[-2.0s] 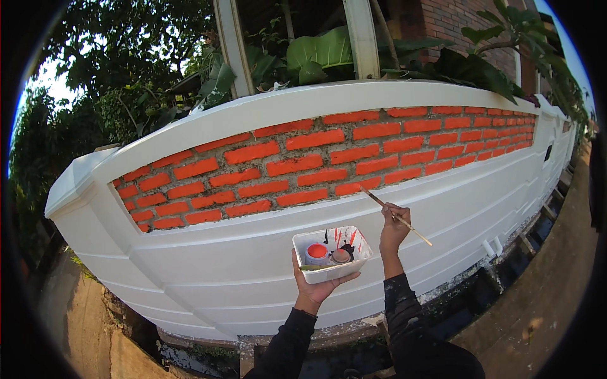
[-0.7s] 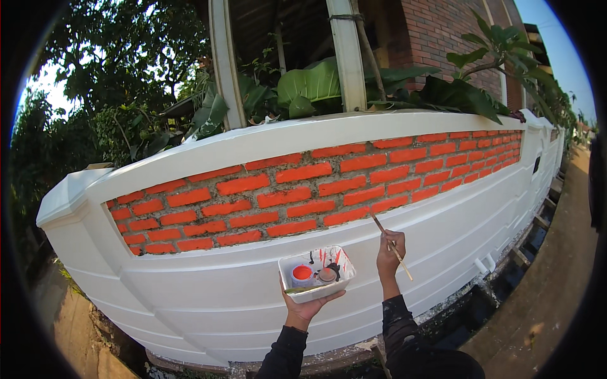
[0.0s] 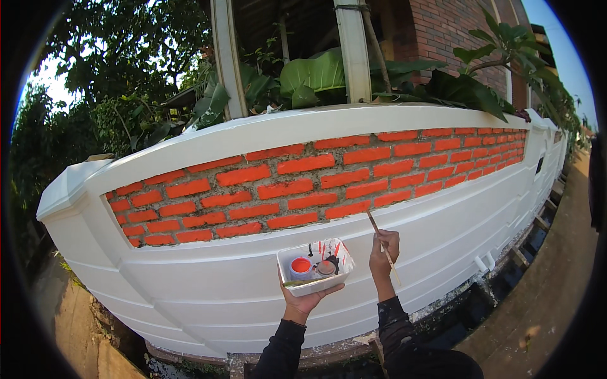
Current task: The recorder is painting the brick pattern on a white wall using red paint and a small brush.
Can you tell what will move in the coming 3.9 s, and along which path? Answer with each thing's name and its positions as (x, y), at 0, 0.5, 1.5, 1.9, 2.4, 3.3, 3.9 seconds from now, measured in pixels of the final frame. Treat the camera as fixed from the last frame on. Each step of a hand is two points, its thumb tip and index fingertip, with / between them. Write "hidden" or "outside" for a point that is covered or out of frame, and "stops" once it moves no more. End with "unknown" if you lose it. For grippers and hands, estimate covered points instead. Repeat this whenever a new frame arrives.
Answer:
white plastic tub with paint cups: (315, 267) (316, 270) (319, 274) (321, 275) (323, 276) (320, 282) (317, 285)
long wooden paintbrush: (383, 246) (369, 250) (390, 242) (388, 242) (381, 251) (351, 299) (353, 294)
right hand: (372, 237)/(378, 238) (359, 240)/(365, 242) (380, 233)/(384, 236) (378, 234)/(383, 237) (370, 246)/(380, 247) (330, 306)/(343, 288) (413, 274)/(419, 246)

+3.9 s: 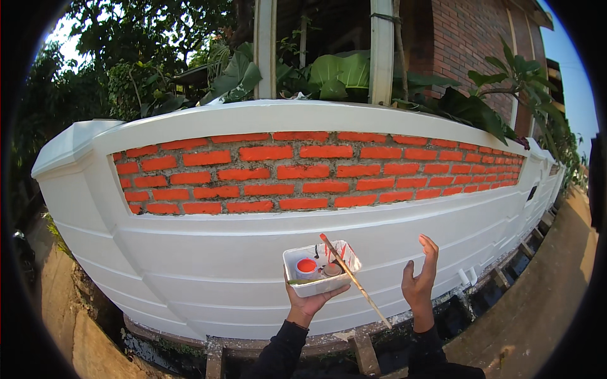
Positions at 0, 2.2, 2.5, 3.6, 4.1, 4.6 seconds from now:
long wooden paintbrush: (355, 280) (359, 294) (361, 289) (386, 253) (372, 250) (369, 244)
right hand: (416, 263)/(424, 238) (495, 275)/(511, 236) (380, 302)/(385, 275) (388, 252)/(399, 249) (355, 257)/(365, 246) (363, 241)/(374, 239)

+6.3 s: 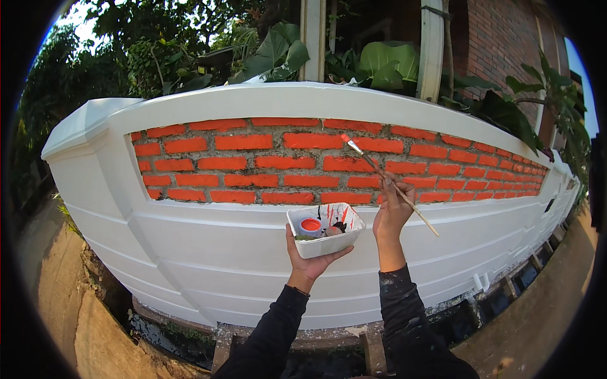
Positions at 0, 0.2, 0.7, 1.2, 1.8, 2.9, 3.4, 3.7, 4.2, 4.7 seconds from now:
white plastic tub with paint cups: (324, 230) (323, 241) (318, 246) (327, 239) (333, 240) hidden (333, 247) (331, 246) stops
long wooden paintbrush: (390, 185) (382, 175) (384, 174) (384, 174) (395, 174) (401, 172) (371, 182) (400, 181) (387, 179) (380, 182)
left hand: (287, 226)/(328, 218) (285, 237)/(327, 229) (279, 244)/(321, 234) (288, 234)/(330, 226) (292, 235)/(334, 227) unknown
right hand: (389, 179)/(397, 183) (373, 165)/(384, 169) (372, 159)/(380, 165) (372, 161)/(381, 165) (383, 160)/(392, 164) (386, 153)/(393, 160) (362, 165)/(368, 168) (390, 164)/(396, 169) (378, 158)/(385, 165) (369, 165)/(376, 169)

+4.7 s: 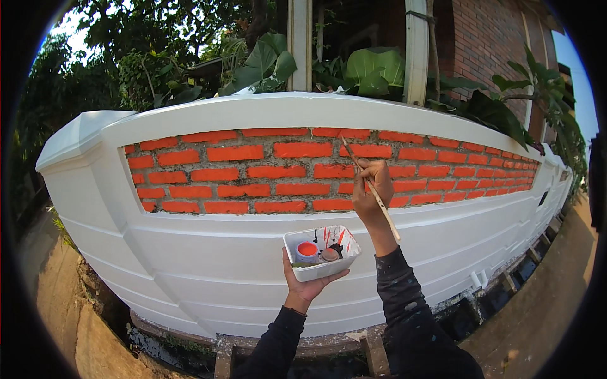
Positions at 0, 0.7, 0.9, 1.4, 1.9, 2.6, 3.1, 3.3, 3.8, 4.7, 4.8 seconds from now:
white plastic tub with paint cups: (321, 252) (321, 252) (321, 253) (321, 254) (317, 260) (314, 257) (318, 239) (317, 229) (306, 226) (307, 251) (309, 252)
long wooden paintbrush: (370, 187) (381, 186) (368, 187) (354, 186) (378, 227) (366, 238) (364, 236) (361, 225) (378, 205) (380, 219) (359, 218)
right hand: (359, 170)/(365, 174) (370, 170)/(377, 174) (356, 171)/(364, 175) (341, 168)/(348, 171) (356, 231)/(371, 226) (357, 233)/(372, 236) (370, 229)/(375, 236) (371, 224)/(366, 225) (380, 202)/(385, 206) (370, 203)/(375, 205) (352, 204)/(357, 207)

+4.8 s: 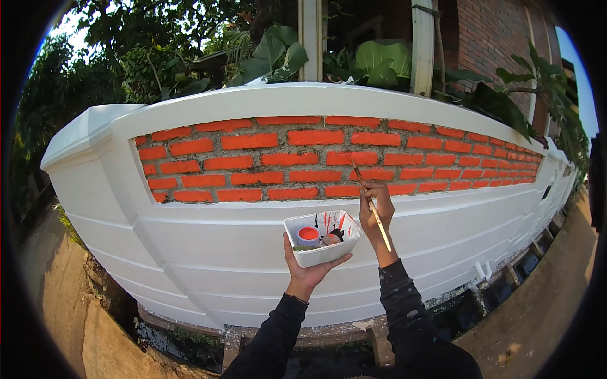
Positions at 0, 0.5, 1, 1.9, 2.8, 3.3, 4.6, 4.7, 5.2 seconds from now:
white plastic tub with paint cups: (322, 238) (316, 237) (315, 238) (305, 241) (304, 241) (306, 242) (299, 245) (299, 246) (309, 252)
long wooden paintbrush: (371, 204) (381, 204) (393, 203) (371, 196) (362, 201) (394, 204) (385, 198) (398, 199) (374, 207)
left hand: (284, 235)/(325, 226) (277, 236)/(318, 224) (275, 237)/(316, 225) (265, 241)/(305, 226) (265, 241)/(305, 228) (267, 241)/(307, 228) (260, 246)/(299, 232) (260, 247)/(300, 233) (269, 250)/(310, 237)
right hand: (364, 190)/(369, 193) (375, 191)/(380, 193) (386, 191)/(390, 193) (361, 183)/(367, 186) (354, 191)/(359, 194) (386, 192)/(389, 196) (376, 187)/(380, 189) (390, 190)/(393, 192) (359, 207)/(372, 204)

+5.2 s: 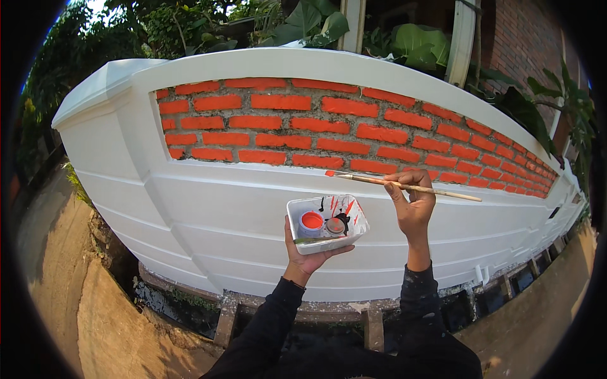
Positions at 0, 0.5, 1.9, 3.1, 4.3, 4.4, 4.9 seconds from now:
white plastic tub with paint cups: (326, 224) (333, 228) (315, 196) (288, 216) stops
long wooden paintbrush: (403, 186) (389, 199) (363, 202) (339, 172) (321, 171) stops
left hand: (286, 217)/(329, 209) (291, 220)/(335, 212) (276, 194)/(315, 181) (247, 218)/(288, 201) stops
right hand: (389, 183)/(401, 183) (363, 209)/(374, 205) (367, 204)/(372, 205) (333, 164)/(333, 167) (317, 162)/(317, 165) stops

